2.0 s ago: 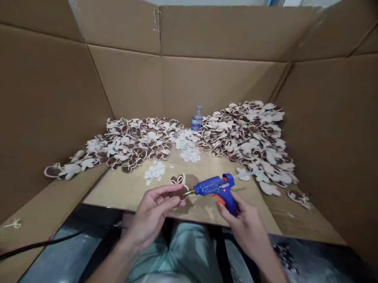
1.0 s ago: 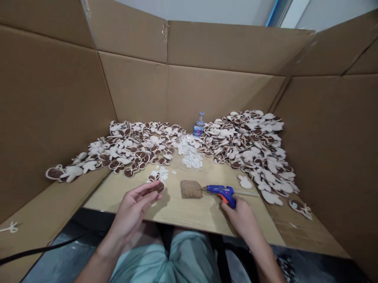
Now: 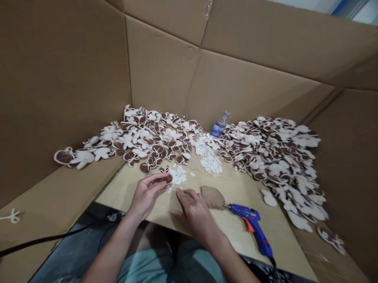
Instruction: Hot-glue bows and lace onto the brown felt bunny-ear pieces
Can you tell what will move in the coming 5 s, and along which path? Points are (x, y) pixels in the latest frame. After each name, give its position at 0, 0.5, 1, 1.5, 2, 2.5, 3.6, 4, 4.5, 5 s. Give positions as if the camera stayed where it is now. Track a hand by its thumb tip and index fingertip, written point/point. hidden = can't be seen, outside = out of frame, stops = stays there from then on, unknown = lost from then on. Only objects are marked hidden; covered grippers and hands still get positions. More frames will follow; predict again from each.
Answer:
blue hot glue gun: (250, 218) (250, 218) (250, 218) (250, 218) (250, 218) (250, 218) (250, 218) (250, 218) (247, 212) (257, 211)
brown felt bunny piece with bow: (166, 176) (174, 181) (180, 185) (180, 186) (180, 187) (180, 189) (185, 206) (374, 102) hidden hidden
small white label: hidden (183, 216) (185, 197) (183, 196) (182, 196) (182, 198) (186, 212) hidden hidden hidden
left hand: (169, 181)/(168, 174) (176, 188)/(177, 182) (181, 195)/(184, 189) (181, 196)/(183, 191) (182, 198)/(182, 194) (182, 200)/(180, 196) (184, 210)/(185, 202) (159, 171)/(157, 169) (153, 170)/(152, 159) (149, 169)/(150, 160)
right hand: (172, 214)/(174, 191) (187, 217)/(190, 216) (189, 199)/(192, 199) (186, 198)/(187, 200) (184, 196)/(190, 197) (185, 189)/(181, 185) (193, 205)/(188, 205) (304, 199)/(319, 177) (255, 229)/(258, 225) (260, 228)/(255, 224)

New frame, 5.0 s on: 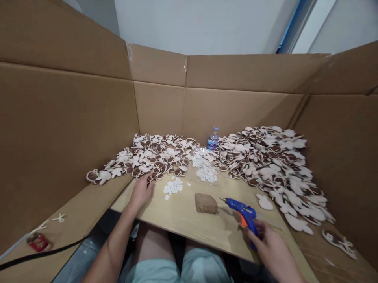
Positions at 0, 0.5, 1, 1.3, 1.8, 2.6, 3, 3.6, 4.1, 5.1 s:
blue hot glue gun: (246, 212) (242, 203) (235, 203) (237, 203) (242, 208) (234, 208) (234, 207) (234, 207) (235, 207) (239, 211)
brown felt bunny piece with bow: (151, 177) (158, 181) (213, 210) (223, 218) (225, 219) (201, 200) (200, 202) (199, 202) (199, 202) (182, 188)
left hand: (152, 181)/(153, 175) (164, 186)/(161, 185) (216, 216)/(209, 213) (227, 223)/(216, 221) (228, 228)/(225, 218) (207, 211)/(203, 200) (206, 212)/(202, 202) (204, 213)/(200, 203) (204, 214)/(200, 202) (189, 197)/(185, 187)
right hand: (247, 227)/(247, 226) (242, 215)/(239, 212) (224, 218)/(229, 216) (228, 220)/(231, 215) (228, 221)/(231, 213) (230, 221)/(232, 218) (231, 221)/(233, 219) (231, 220)/(233, 219) (233, 221)/(235, 220) (237, 217)/(242, 219)

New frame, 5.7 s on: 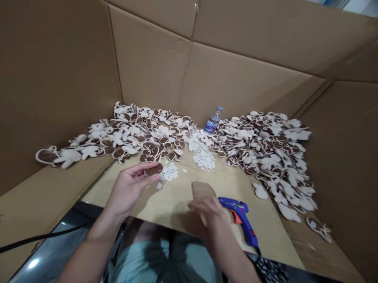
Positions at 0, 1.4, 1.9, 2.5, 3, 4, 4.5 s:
brown felt bunny piece with bow: (154, 167) (176, 183) (187, 191) (189, 194) (189, 199) (187, 200) (183, 195)
left hand: (163, 176)/(158, 164) (182, 196)/(182, 184) (193, 212)/(193, 194) (193, 211)/(195, 200) (194, 215)/(193, 209) (192, 216)/(188, 207) (188, 213)/(185, 200)
right hand: (192, 210)/(187, 207) (193, 213)/(194, 208) (198, 208)/(197, 210) (198, 211)/(197, 210) (197, 212)/(204, 212) (226, 209)/(221, 202) (224, 216)/(220, 208)

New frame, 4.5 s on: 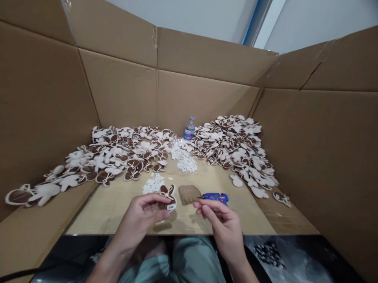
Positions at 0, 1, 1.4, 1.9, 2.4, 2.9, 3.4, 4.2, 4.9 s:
left hand: (173, 212)/(170, 203) (247, 140)/(243, 120) (209, 182)/(211, 186) (165, 196)/(165, 198) (106, 236)/(107, 236) outside outside outside outside
right hand: (202, 207)/(199, 202) (203, 214)/(197, 219) (206, 210)/(201, 213) (177, 200)/(174, 202) (116, 241)/(117, 244) outside outside outside outside

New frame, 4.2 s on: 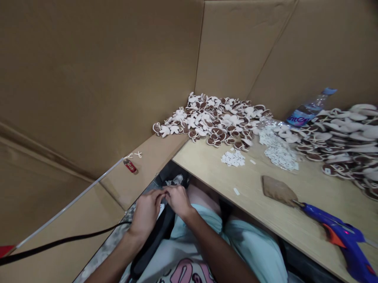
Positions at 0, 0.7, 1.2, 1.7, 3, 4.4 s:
right hand: (165, 194)/(160, 193) (161, 192)/(162, 193) (164, 192)/(160, 193) (163, 193)/(163, 194) (194, 221)/(193, 224) (199, 230)/(196, 242)

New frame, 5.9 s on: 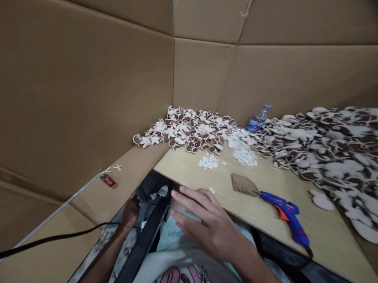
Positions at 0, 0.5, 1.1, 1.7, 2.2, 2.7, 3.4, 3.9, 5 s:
left hand: (144, 196)/(142, 192) (147, 193)/(148, 194) (182, 214)/(184, 216) (199, 250)/(202, 257) (200, 261)/(201, 269) (202, 264)/(205, 275) (203, 267)/(211, 275) (190, 234)/(202, 245) (144, 188)/(142, 183)
right hand: (182, 222)/(172, 215) (188, 228)/(177, 220) (195, 230)/(193, 215) (200, 269)/(198, 267) (202, 275)/(202, 282) (206, 282)/outside outside (208, 267)/(197, 247) (247, 255)/(236, 248)

